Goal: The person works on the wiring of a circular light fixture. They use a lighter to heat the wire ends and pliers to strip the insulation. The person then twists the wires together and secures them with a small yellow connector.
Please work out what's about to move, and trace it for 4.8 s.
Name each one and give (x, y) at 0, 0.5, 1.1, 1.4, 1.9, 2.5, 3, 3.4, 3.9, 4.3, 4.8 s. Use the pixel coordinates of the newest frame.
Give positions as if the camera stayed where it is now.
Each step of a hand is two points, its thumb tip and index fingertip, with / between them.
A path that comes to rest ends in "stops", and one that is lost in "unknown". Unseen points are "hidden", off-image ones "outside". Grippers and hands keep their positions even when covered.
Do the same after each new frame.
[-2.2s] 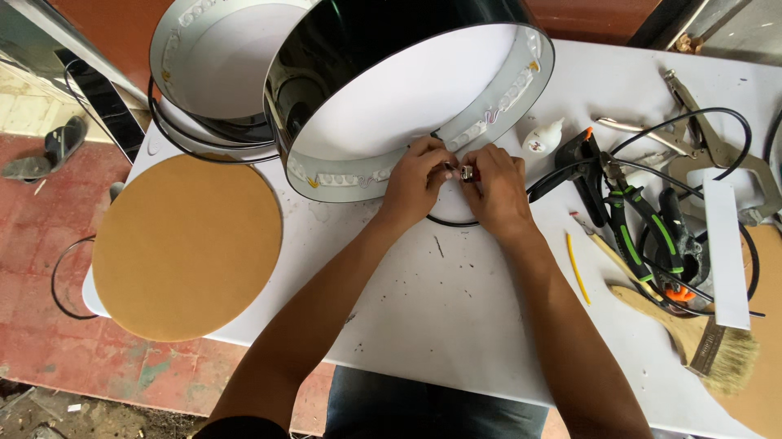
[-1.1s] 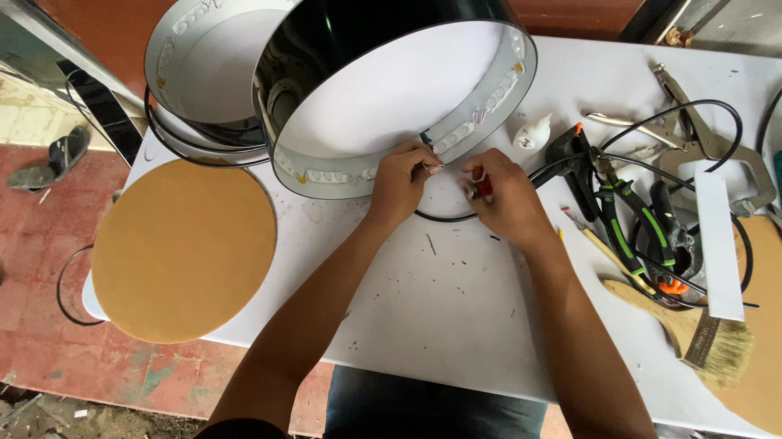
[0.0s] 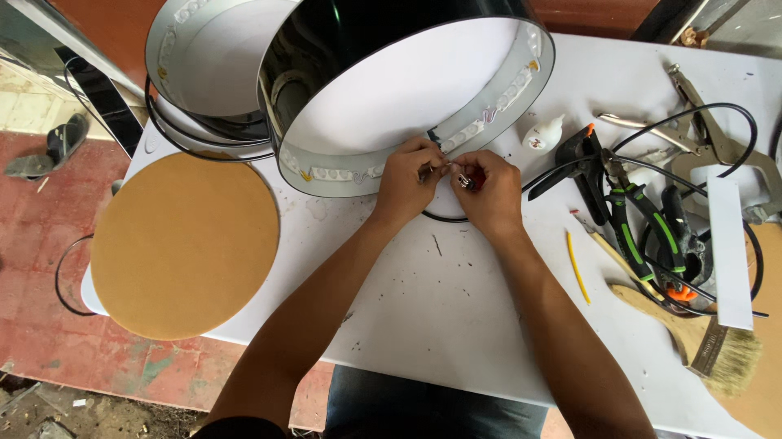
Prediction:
red lighter: (472, 179) (471, 182) (491, 187) (480, 188) (478, 186) (491, 176) (475, 161) (469, 168) stops
left hand: (445, 164)/(440, 169) (442, 162)/(445, 169) (444, 159)/(446, 161) (450, 161)/(448, 156) (432, 151)/(435, 142) (441, 152)/(451, 145) (441, 152)/(438, 150) (443, 157)/(444, 152) stops
right hand: (455, 166)/(457, 164) (456, 178)/(456, 174) (469, 179)/(465, 178) (470, 177)/(468, 178) (458, 171)/(464, 157) (473, 160)/(474, 162) (465, 160)/(470, 146) (462, 158)/(471, 174) (461, 167)/(475, 169) (462, 165)/(476, 165) (461, 167)/(474, 163)

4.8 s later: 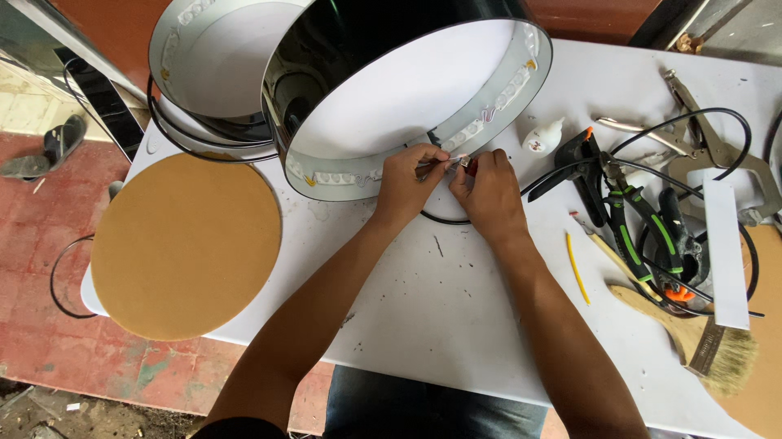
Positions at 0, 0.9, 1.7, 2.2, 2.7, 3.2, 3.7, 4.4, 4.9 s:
black circular light fixture: (407, 83) (406, 83) (411, 77) (384, 76) (385, 76) (373, 78) (381, 77) stops
red lighter: (469, 165) (479, 160) (458, 178) (503, 179) (486, 173) (489, 163) stops
black power cable: (450, 222) (450, 222) (450, 222) (450, 222) (450, 222) (436, 207) (438, 208) (480, 210) (477, 205)
left hand: (447, 163)/(448, 157) (446, 161)/(449, 157) (440, 161)/(448, 158) (435, 154)/(436, 152) (428, 145)/(426, 146) (421, 140)/(425, 134) (405, 136)/(410, 140) (444, 173)/(444, 167) (438, 163)/(438, 163)
right hand: (462, 169)/(475, 165) (456, 165)/(471, 146) (454, 190)/(458, 179) (489, 177)/(493, 173) (480, 179)/(491, 155) (438, 216)/(430, 203) (438, 212)/(433, 202) (448, 196)/(454, 175) (455, 194)/(460, 194)

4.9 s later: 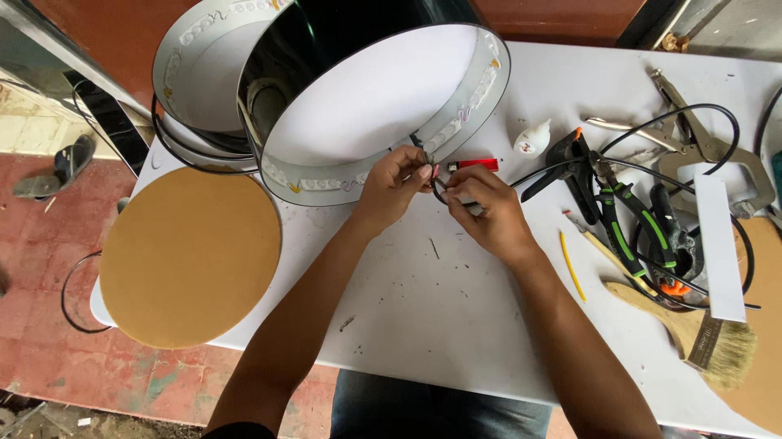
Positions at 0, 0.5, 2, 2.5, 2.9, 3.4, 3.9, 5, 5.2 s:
green and black pliers: (623, 207) (623, 207) (623, 207) (623, 207) (623, 207) (615, 206) (620, 189) (486, 217) (485, 220)
long yellow heat-shrink tube: (571, 266) (571, 266) hidden (551, 262) (480, 202) (468, 204) (445, 174) stops
black power cable: (459, 205) (451, 211) (463, 225) (465, 222) (456, 205) stops
left hand: (428, 168)/(429, 168) (438, 182)/(437, 180) (458, 204)/(451, 190) (453, 192)/(448, 183) (466, 210)/(473, 193) (468, 208)/(466, 210) (445, 179)/(451, 178) (441, 180)/(450, 184) (440, 181)/(449, 185)
right hand: (445, 197)/(449, 196) (443, 191)/(451, 180) (497, 202)/(502, 208) (544, 244)/(545, 244) (494, 204)/(505, 187) (571, 209)/(626, 188) (612, 203)/(624, 202) (490, 240)/(478, 229) (486, 247)/(488, 229)

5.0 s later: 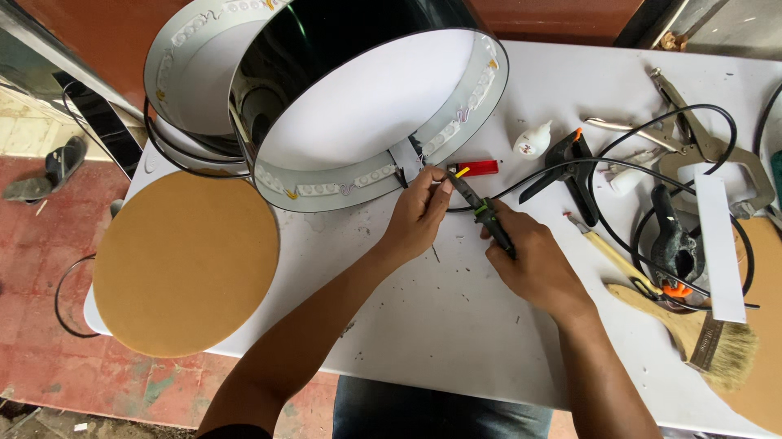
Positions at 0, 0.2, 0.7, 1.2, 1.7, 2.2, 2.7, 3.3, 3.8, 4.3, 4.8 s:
green and black pliers: (490, 221) (489, 224) (488, 228) (501, 220) (499, 218) (495, 218) (494, 219) (498, 229) (506, 239) (501, 240) (507, 244)
long yellow heat-shrink tube: (444, 180) (444, 181) (442, 194) (430, 169) (448, 174) (449, 174) (451, 181) (447, 196) (423, 209) (399, 222) (395, 227)
small yellow tube piece: hidden hidden (464, 185) (439, 182) stops
small yellow tube piece: hidden hidden hidden hidden hidden hidden hidden (470, 185) (529, 165) stops
left hand: (443, 184)/(452, 188) (442, 184)/(452, 188) (448, 196)/(451, 201) (425, 174)/(435, 177) (444, 181)/(444, 173) (446, 182)/(447, 175) (452, 186)/(451, 179) (455, 198)/(455, 194) (413, 168)/(414, 172) (412, 217)/(401, 209) (398, 165)/(398, 167)
right hand: (493, 244)/(481, 233) (490, 250)/(491, 232) (493, 243)/(494, 234) (499, 245)/(511, 228) (503, 246)/(490, 222) (500, 248)/(487, 226) (500, 246)/(490, 231) (502, 248)/(502, 236) (507, 253)/(505, 220) (488, 260)/(497, 228) (445, 190)/(441, 184)

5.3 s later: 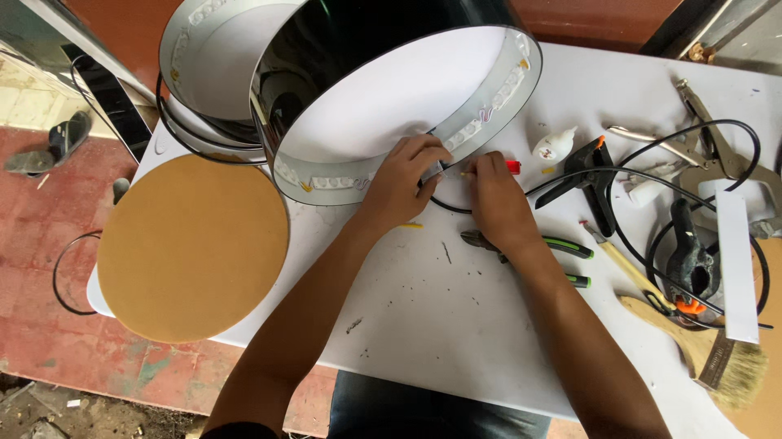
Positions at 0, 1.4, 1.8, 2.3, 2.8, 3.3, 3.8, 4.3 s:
right hand: (470, 175)/(472, 173) (456, 165)/(473, 181) (457, 168)/(468, 181) (461, 171)/(471, 182) (453, 165)/(468, 182) stops

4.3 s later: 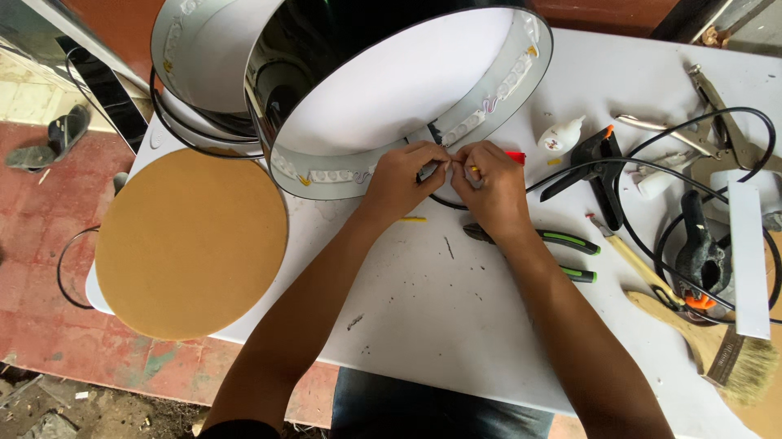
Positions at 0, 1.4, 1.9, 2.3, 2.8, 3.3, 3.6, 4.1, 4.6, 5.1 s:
small yellow tube piece: (474, 169) (476, 171) (474, 176) (472, 179) (483, 160) (472, 159) (466, 158) (454, 157) stops
right hand: (457, 160)/(473, 180) (457, 157)/(476, 181) (460, 160)/(463, 174) (455, 166)/(471, 185) (464, 160)/(480, 179) (476, 155)/(490, 174) (478, 147)/(463, 151) (464, 156)/(458, 152) (466, 155)/(461, 153) (462, 155)/(454, 151)

